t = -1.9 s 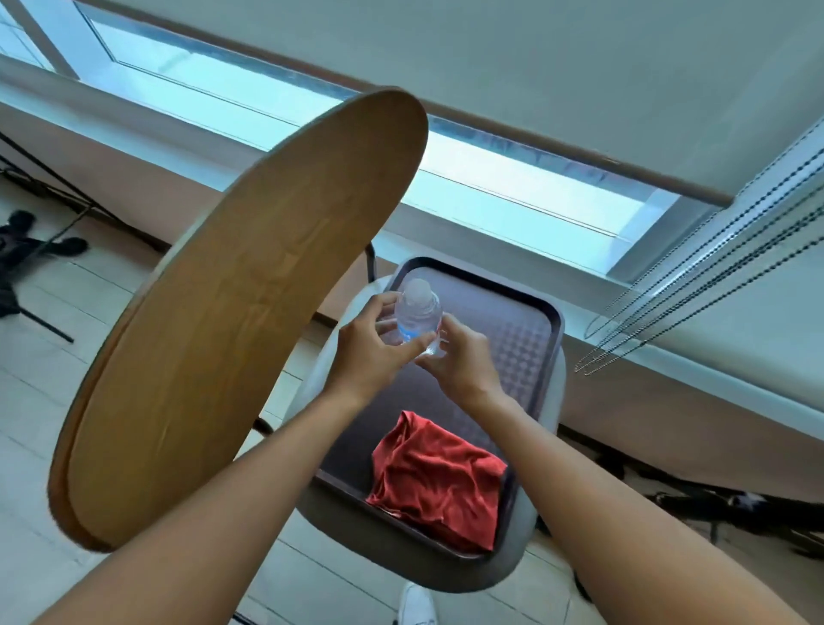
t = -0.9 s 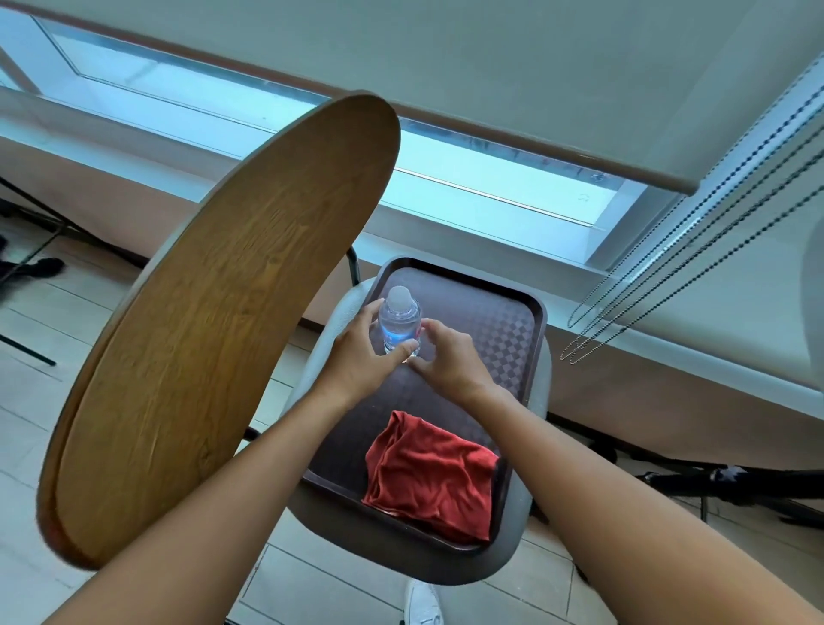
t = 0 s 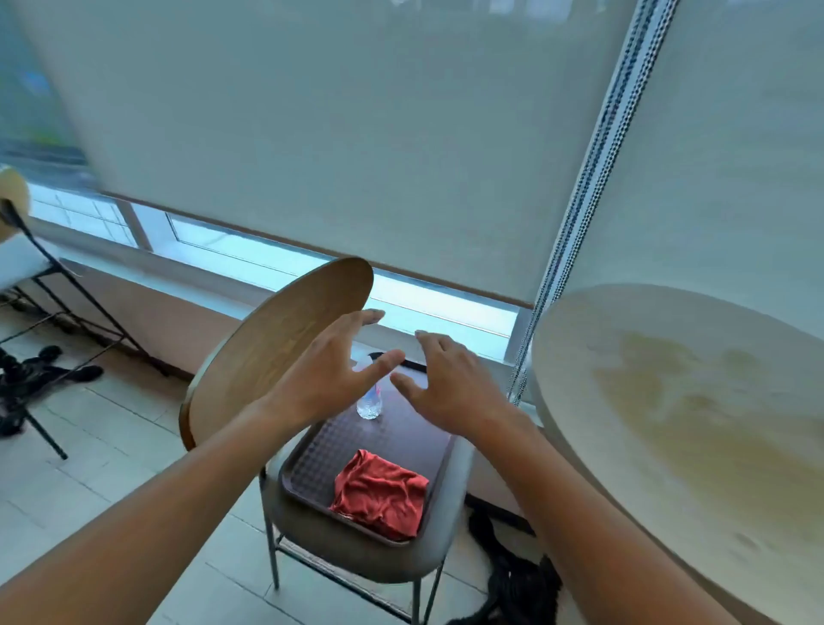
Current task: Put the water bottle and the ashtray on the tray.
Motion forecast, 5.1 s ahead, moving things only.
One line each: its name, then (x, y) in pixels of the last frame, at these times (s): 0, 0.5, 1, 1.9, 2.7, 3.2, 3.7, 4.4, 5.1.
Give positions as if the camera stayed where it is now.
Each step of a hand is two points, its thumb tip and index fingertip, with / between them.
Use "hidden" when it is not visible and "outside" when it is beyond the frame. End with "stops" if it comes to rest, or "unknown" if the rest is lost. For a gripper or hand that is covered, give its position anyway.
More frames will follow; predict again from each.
round metal ashtray: hidden outside outside outside outside outside outside (773, 380) (537, 344)
left hand: (400, 353)/(383, 308) (589, 392)/(543, 318) (775, 421)/(706, 332) outside outside outside outside (740, 356)/(733, 352) (498, 327)/(500, 323)
right hand: (393, 371)/(418, 325) (580, 411)/(601, 339) (755, 445)/(768, 366) outside outside outside outside outside (599, 350)/(588, 335)

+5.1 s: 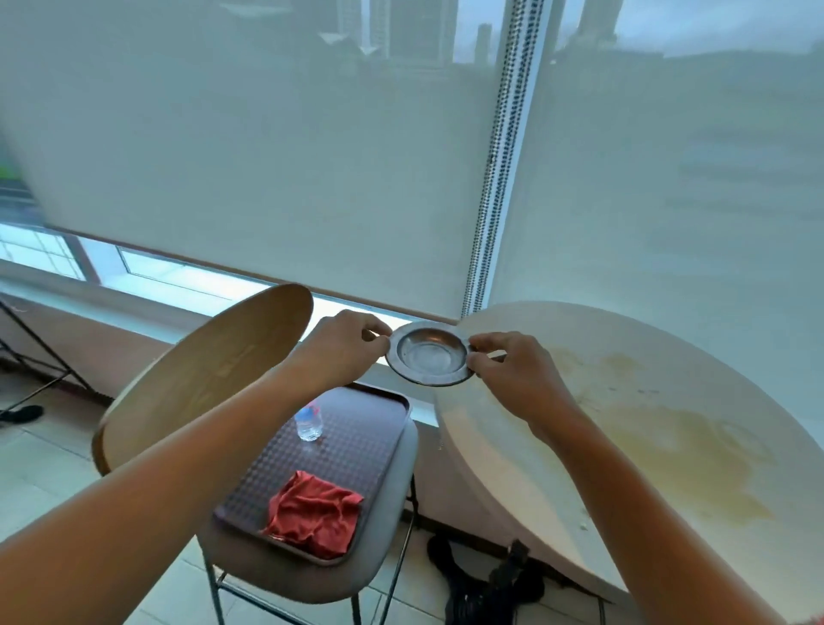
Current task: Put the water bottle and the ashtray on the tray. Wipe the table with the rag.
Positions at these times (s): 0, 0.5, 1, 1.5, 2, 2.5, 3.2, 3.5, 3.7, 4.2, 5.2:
round metal ashtray: (429, 353) (327, 368) (336, 405) (347, 432) stops
red cloth rag: (313, 513) (313, 513) (313, 513) (313, 513) (313, 513) (313, 513) (315, 519) (318, 507) (323, 481) (327, 412) (689, 493)
left hand: (387, 338)/(394, 335) (290, 359)/(300, 357) (306, 407)/(317, 395) (324, 445)/(337, 429) (321, 451)/(334, 435) (313, 464)/(312, 450) (305, 496)/(297, 493) (305, 480)/(300, 483) (307, 459)/(305, 458) (319, 378)/(314, 373) (681, 424)/(672, 404)
right hand: (472, 355)/(467, 342) (364, 374)/(360, 361) (362, 413)/(358, 402) (365, 444)/(364, 434) (363, 444)/(364, 434) (361, 464)/(361, 450) (343, 516)/(329, 494) (347, 500)/(329, 481) (350, 480)/(332, 467) (353, 404)/(345, 384) (773, 492)/(738, 467)

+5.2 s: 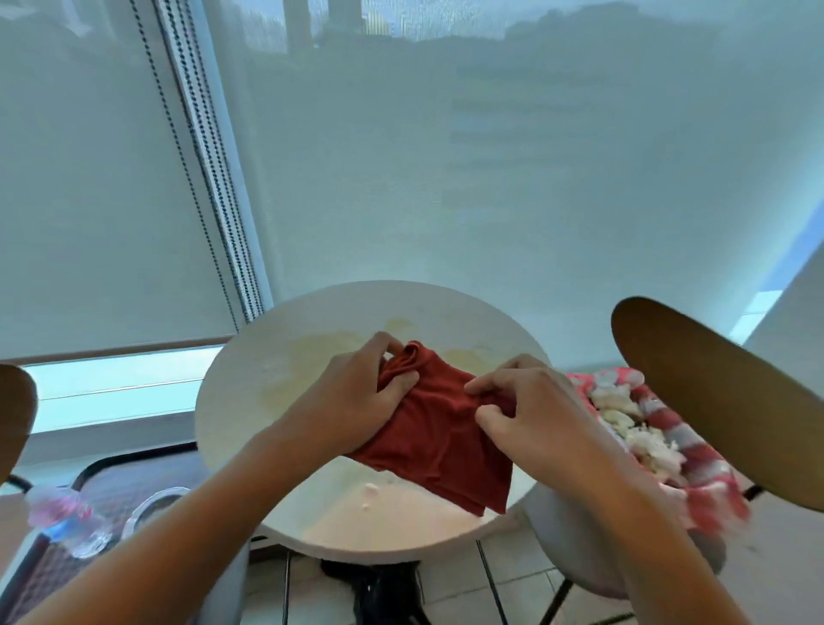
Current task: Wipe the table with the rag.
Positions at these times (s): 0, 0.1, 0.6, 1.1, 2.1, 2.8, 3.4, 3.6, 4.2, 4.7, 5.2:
red cloth rag: (438, 429) (462, 423) (501, 418) (483, 389) (388, 410) (435, 352) (379, 307) (361, 317) (403, 371) (439, 357) (432, 354)
left hand: (417, 373)/(409, 356) (444, 368)/(435, 352) (498, 352)/(491, 335) (419, 345)/(426, 341) (389, 339)/(403, 332) (474, 352)/(470, 324) (408, 306)/(406, 287) (393, 313)/(390, 293) (445, 371)/(441, 339) (481, 352)/(476, 325) (382, 321)/(384, 303)
right hand: (482, 402)/(459, 392) (507, 397)/(484, 386) (523, 391)/(516, 366) (454, 377)/(471, 341) (388, 358)/(393, 339) (480, 345)/(475, 337) (482, 347)/(476, 335) (483, 345)/(476, 333) (481, 346)/(477, 330) (484, 341)/(478, 329) (407, 337)/(431, 313)

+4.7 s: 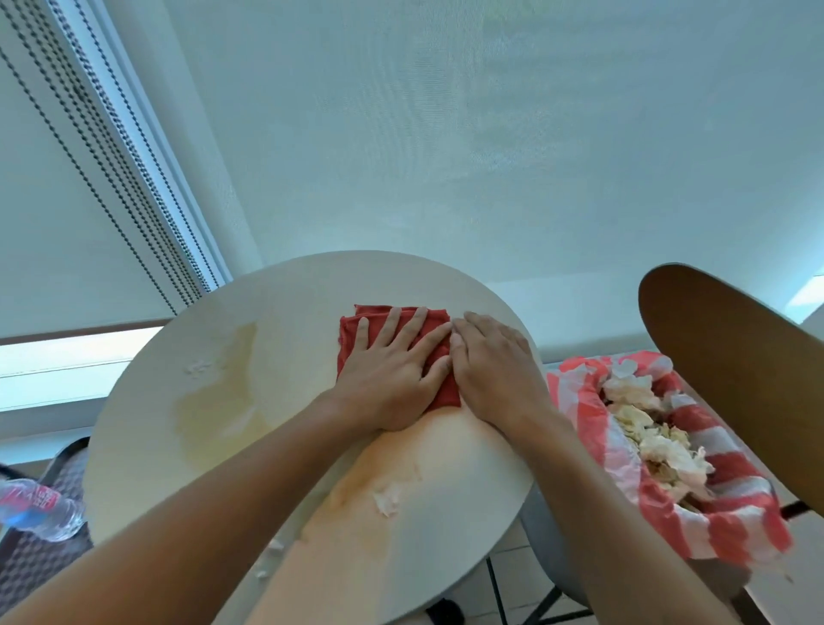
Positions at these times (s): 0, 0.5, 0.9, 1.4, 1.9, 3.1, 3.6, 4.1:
red cloth rag: (398, 358) (394, 352) (336, 326) (199, 383) (217, 459) (289, 433) (274, 422) (391, 392)
left hand: (450, 354)/(450, 315) (328, 313)/(336, 287) (177, 337)/(182, 323) (126, 343)/(143, 325) (220, 375)/(223, 344) (341, 425)/(343, 360) (309, 409)/(326, 356) (435, 383)/(433, 336)
right hand: (458, 337)/(456, 318) (359, 333)/(399, 298) (293, 316)/(327, 281) (159, 380)/(152, 341) (220, 396)/(205, 365) (367, 328)/(360, 304) (372, 329)/(366, 303) (427, 315)/(424, 301)

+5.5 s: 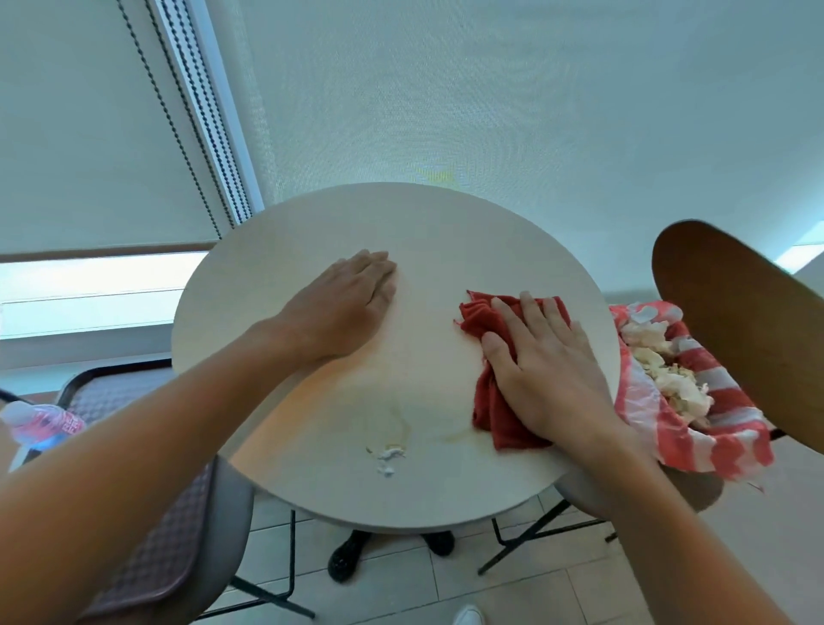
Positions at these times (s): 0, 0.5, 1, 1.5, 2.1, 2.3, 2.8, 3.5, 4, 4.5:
red cloth rag: (515, 367) (439, 369) (305, 311) (323, 406) (377, 417) (439, 430) (463, 427) (416, 311) (407, 423) (532, 381)
left hand: (390, 281)/(392, 263) (359, 273)/(365, 255) (225, 271)/(228, 253) (261, 296)/(274, 276) (394, 414)/(431, 359) (457, 433)/(488, 376) (339, 344)/(350, 311) (322, 336)/(331, 297) (312, 328)/(319, 294) (369, 370)/(376, 321)
right hand: (491, 331)/(498, 292) (401, 332)/(436, 287) (267, 302)/(254, 262) (290, 414)/(228, 389) (469, 351)/(447, 337) (477, 342)/(458, 330) (382, 395)/(445, 329) (356, 319)/(366, 269) (352, 453)/(340, 381) (495, 370)/(551, 307)

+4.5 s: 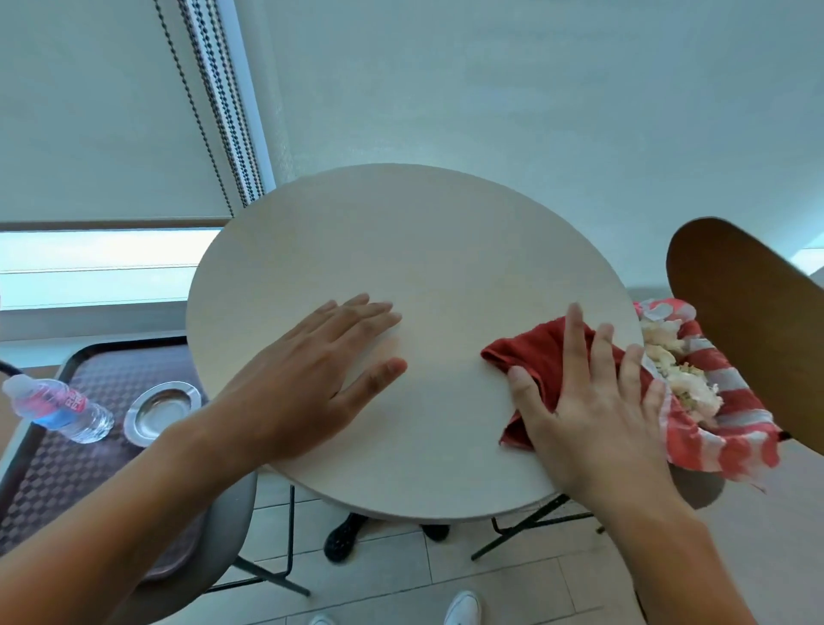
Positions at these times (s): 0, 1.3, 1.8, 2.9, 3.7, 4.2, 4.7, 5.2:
red cloth rag: (560, 376) (482, 427) (559, 315) (503, 350) (496, 393) (361, 312) (284, 437) (484, 430)
left hand: (396, 359)/(400, 308) (408, 372)/(411, 308) (416, 374)/(417, 315) (408, 374)/(403, 294) (403, 367)/(398, 302) (287, 296)/(294, 260) (256, 313)/(268, 273) (430, 382)/(419, 313)
right hand: (523, 363)/(583, 300) (428, 411)/(475, 332) (528, 282)/(566, 256) (468, 323)/(510, 282) (464, 364)/(502, 313) (311, 296)/(344, 248) (228, 449)/(216, 375) (442, 408)/(460, 334)

